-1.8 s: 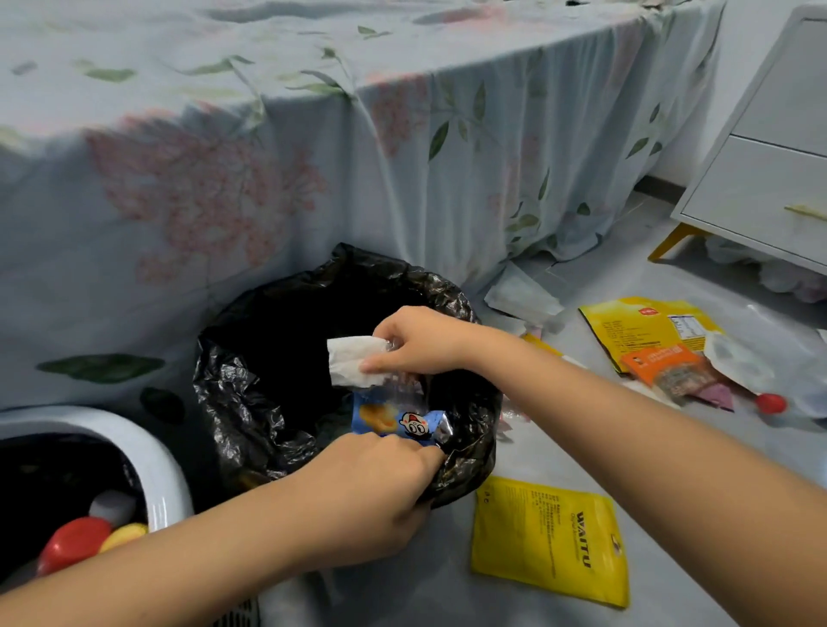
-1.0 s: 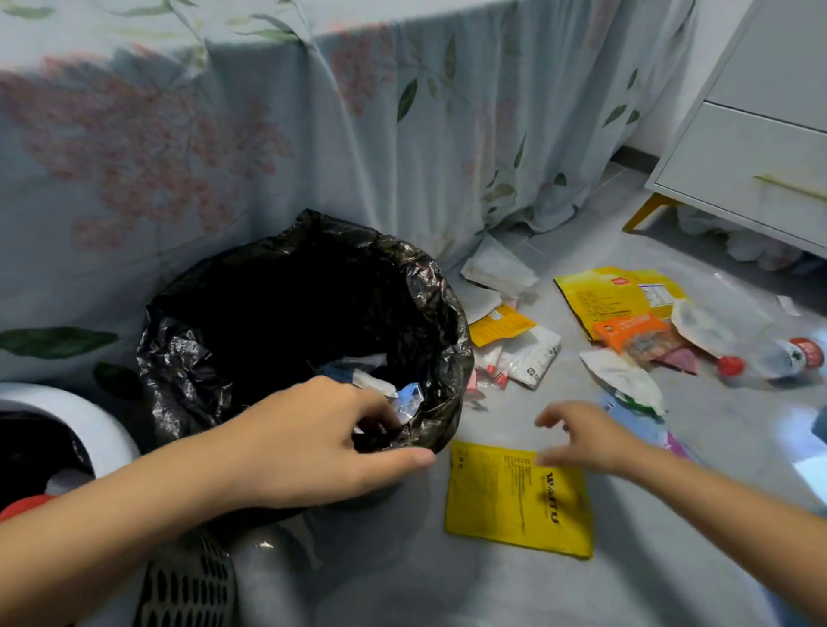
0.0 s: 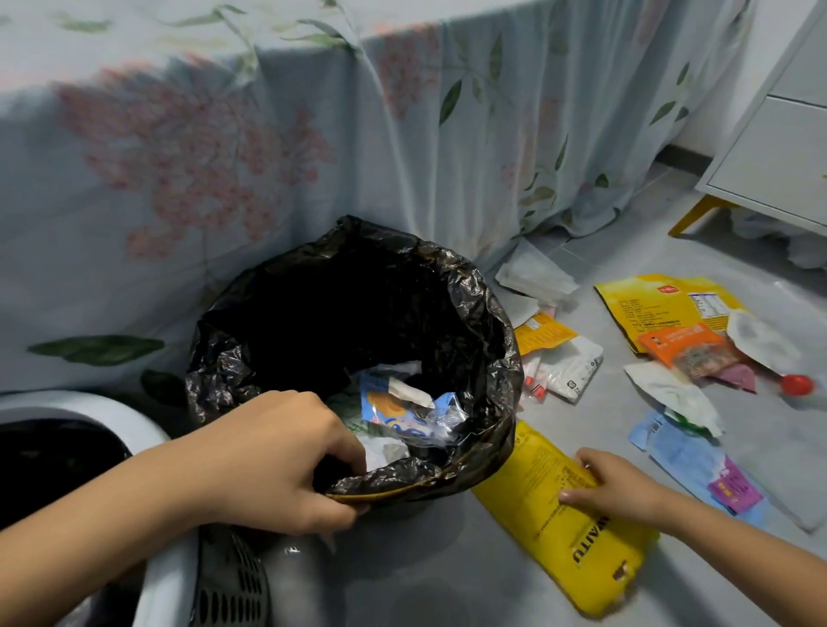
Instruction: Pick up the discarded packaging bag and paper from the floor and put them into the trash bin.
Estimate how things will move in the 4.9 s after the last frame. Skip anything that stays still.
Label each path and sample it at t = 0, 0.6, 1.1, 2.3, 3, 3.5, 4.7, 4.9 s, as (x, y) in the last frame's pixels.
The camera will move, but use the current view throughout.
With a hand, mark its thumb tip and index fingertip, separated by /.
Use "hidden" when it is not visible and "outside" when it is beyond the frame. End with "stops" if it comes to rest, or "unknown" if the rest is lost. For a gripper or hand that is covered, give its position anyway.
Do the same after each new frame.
yellow WAITU pouch: (563, 517) (608, 339) (398, 261) (400, 410) (412, 403) stops
small pink and white wrapper: (523, 397) (523, 397) (523, 397) (523, 397) (523, 397) hidden (386, 366) (435, 405)
left hand: (357, 508)/(361, 465) (363, 499)/(361, 465) (364, 497)/(360, 462) (349, 496)/(351, 458) (343, 522)/(379, 476) (352, 506)/(381, 470) (359, 499)/(376, 460) (359, 497)/(377, 465)
right hand: (555, 495)/(569, 482) (627, 315)/(621, 324) (419, 244)/(412, 224) (436, 440)/(408, 424) (537, 361)/(536, 360) (494, 407)/(497, 406) (416, 358)/(432, 360) (436, 321)/(441, 325)

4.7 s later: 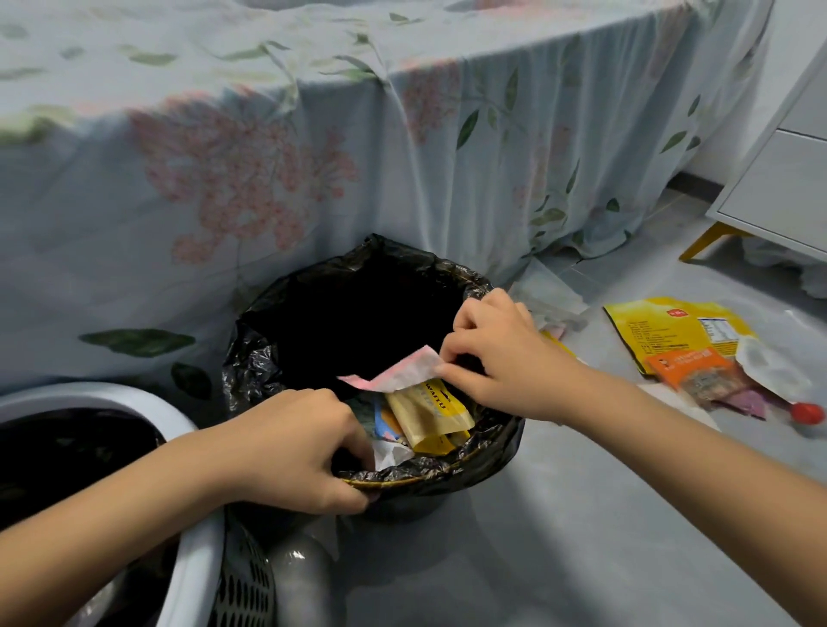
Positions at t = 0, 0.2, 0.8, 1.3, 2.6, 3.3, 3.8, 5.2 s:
small pink and white wrapper: (398, 372) (446, 416) stops
white padded mailer bag: (565, 385) (565, 385) (565, 385) (557, 372) (556, 216) (430, 285) (435, 340) (388, 408)
left hand: (369, 494)/(385, 461) (369, 492)/(386, 465) (364, 489)/(370, 460) (367, 492)/(385, 458) (425, 446)/(410, 326) (380, 290)/(331, 237) (416, 386)/(412, 335) (372, 351)/(370, 347)
right hand: (426, 366)/(442, 369) (447, 331)/(451, 336) (548, 387)/(580, 390) (551, 403)/(598, 401) (565, 262)/(564, 258) (473, 325)/(529, 239) (436, 352)/(445, 331) (415, 282)/(419, 280)

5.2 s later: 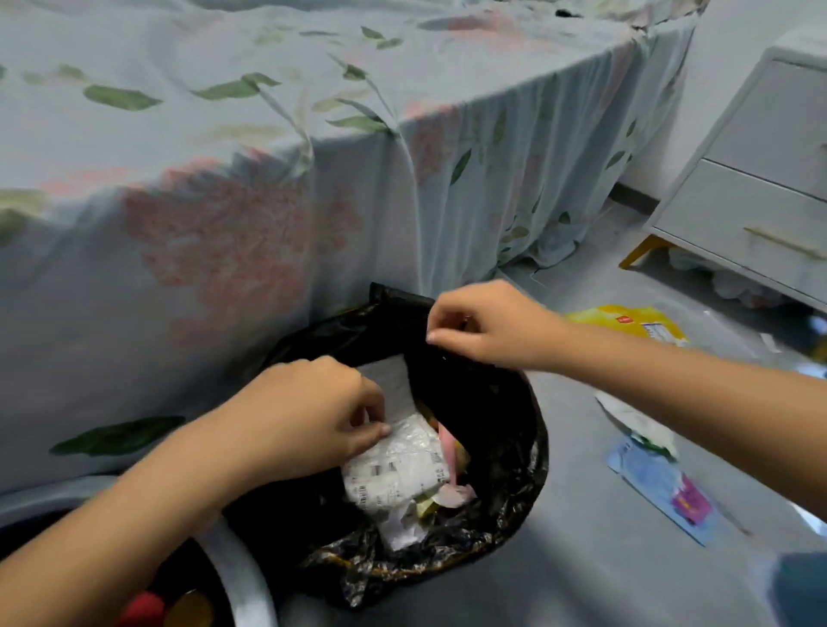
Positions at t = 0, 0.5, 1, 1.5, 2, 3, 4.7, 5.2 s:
yellow panda packet with clear bag and paper: (531, 363) (531, 363) (494, 339) (499, 341) (577, 310) (469, 373) (424, 473) (424, 473)
left hand: (400, 422)/(391, 412) (506, 380)/(488, 374) (518, 333)/(500, 315) (468, 323)/(462, 312) (437, 329)/(456, 315) (417, 373)/(403, 342) (475, 490)/(454, 483) (448, 472)/(404, 465)
right hand: (427, 336)/(429, 332) (542, 359)/(540, 350) (476, 331)/(497, 314) (485, 348)/(491, 338) (563, 315)/(561, 310) (468, 359)/(447, 339) (473, 338)/(485, 345) unknown

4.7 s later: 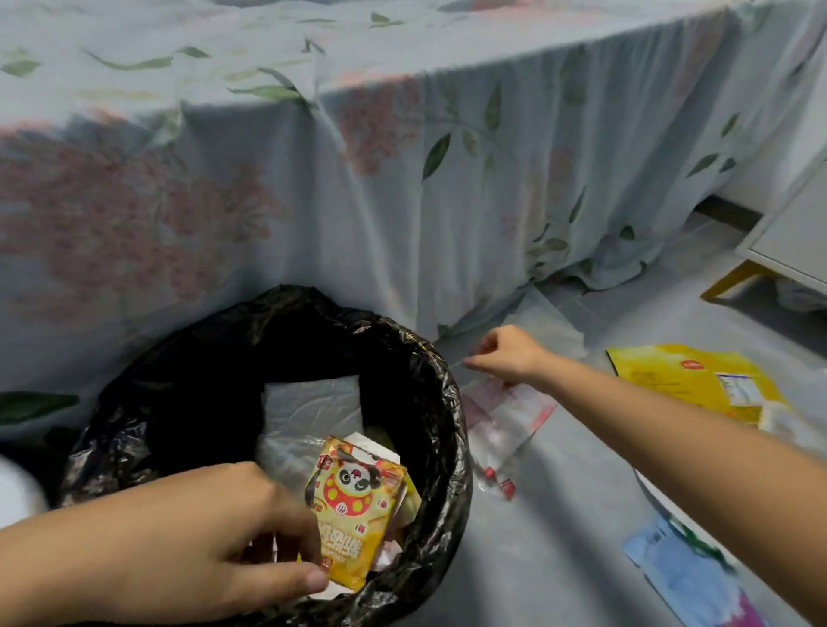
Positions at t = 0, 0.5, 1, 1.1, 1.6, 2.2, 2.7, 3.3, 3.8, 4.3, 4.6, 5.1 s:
clear and white bag with brown header: (478, 360) (478, 360) (494, 369) (498, 371) (505, 405) hidden (272, 349) (254, 411) (297, 464) (325, 533) (321, 532) (335, 505)
left hand: (333, 558)/(340, 538) (318, 524)/(297, 499) (319, 498)/(304, 482) (324, 500)/(310, 481) (334, 514)/(328, 482) (429, 349)/(420, 353) (334, 376)/(343, 376) (294, 409)/(301, 338) (259, 418)/(256, 409) (234, 476)/(215, 458) (244, 462)/(227, 447) (483, 337)/(471, 338)

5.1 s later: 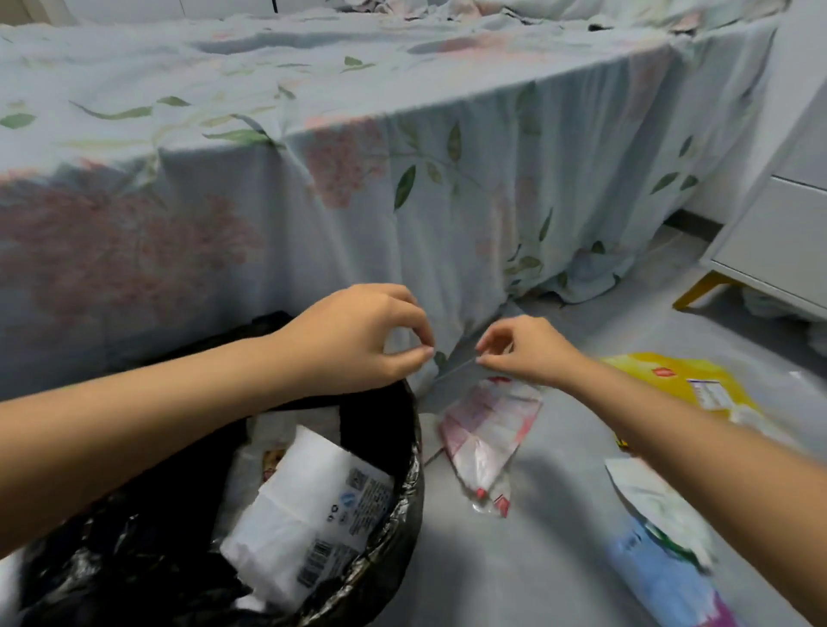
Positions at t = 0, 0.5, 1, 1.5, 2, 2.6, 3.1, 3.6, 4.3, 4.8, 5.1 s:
pink and clear plastic wrapper: (488, 437) (488, 437) (491, 434) (479, 383) (401, 382) (328, 375) (308, 383) (258, 473) (280, 487) (263, 494) (263, 494)
left hand: (439, 349)/(433, 351) (433, 379)/(378, 374) (428, 375)/(376, 370) (444, 364)/(442, 343) (439, 350)/(422, 342) (310, 310)/(362, 324) (333, 379)/(347, 346) (240, 342)/(237, 318) (181, 434)/(177, 435) (281, 413)/(274, 414) (330, 434)/(317, 432)
right hand: (477, 362)/(479, 354) (476, 454)/(494, 405) (474, 442)/(481, 416) (487, 391)/(498, 402) (430, 357)/(424, 347) (385, 399)/(396, 347) (419, 387)/(384, 303) (282, 439)/(313, 429) (289, 461)/(317, 434) (381, 345)/(389, 347) (459, 421)/(460, 402)

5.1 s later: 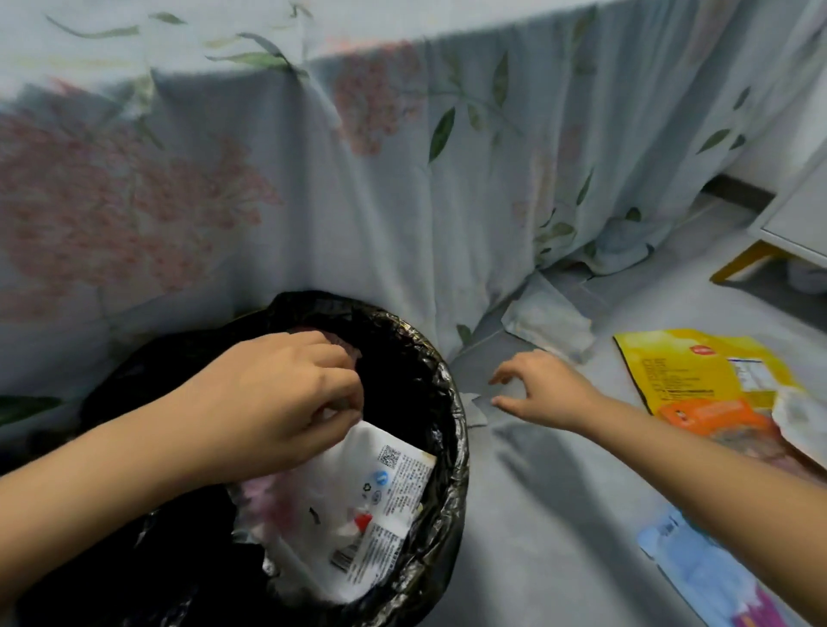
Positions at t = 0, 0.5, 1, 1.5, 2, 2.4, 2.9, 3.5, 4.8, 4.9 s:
white paper tissue: (472, 410) (461, 395) (500, 396) (439, 394) (356, 441) (299, 487) (314, 503) stops
white tissue with green wrapper: (698, 495) (698, 495) (698, 495) (698, 495) (698, 495) (698, 495) (698, 495) (698, 495) (648, 496) (646, 496)
left hand: (364, 420)/(348, 416) (356, 420)/(345, 420) (375, 424)/(372, 418) (460, 400)/(448, 308) (321, 431)/(321, 407) (241, 484)/(255, 464) (252, 481)/(266, 460) (616, 466)/(608, 457) (664, 504)/(643, 521) (664, 507)/(649, 508)
right hand: (490, 400)/(490, 380) (440, 411)/(448, 386) (498, 408)/(530, 417) (448, 407)/(475, 401) (383, 434)/(387, 410) (282, 480)/(302, 449) (310, 483)/(302, 437) (647, 428)/(643, 416) (660, 505)/(656, 505) (664, 505)/(658, 500)

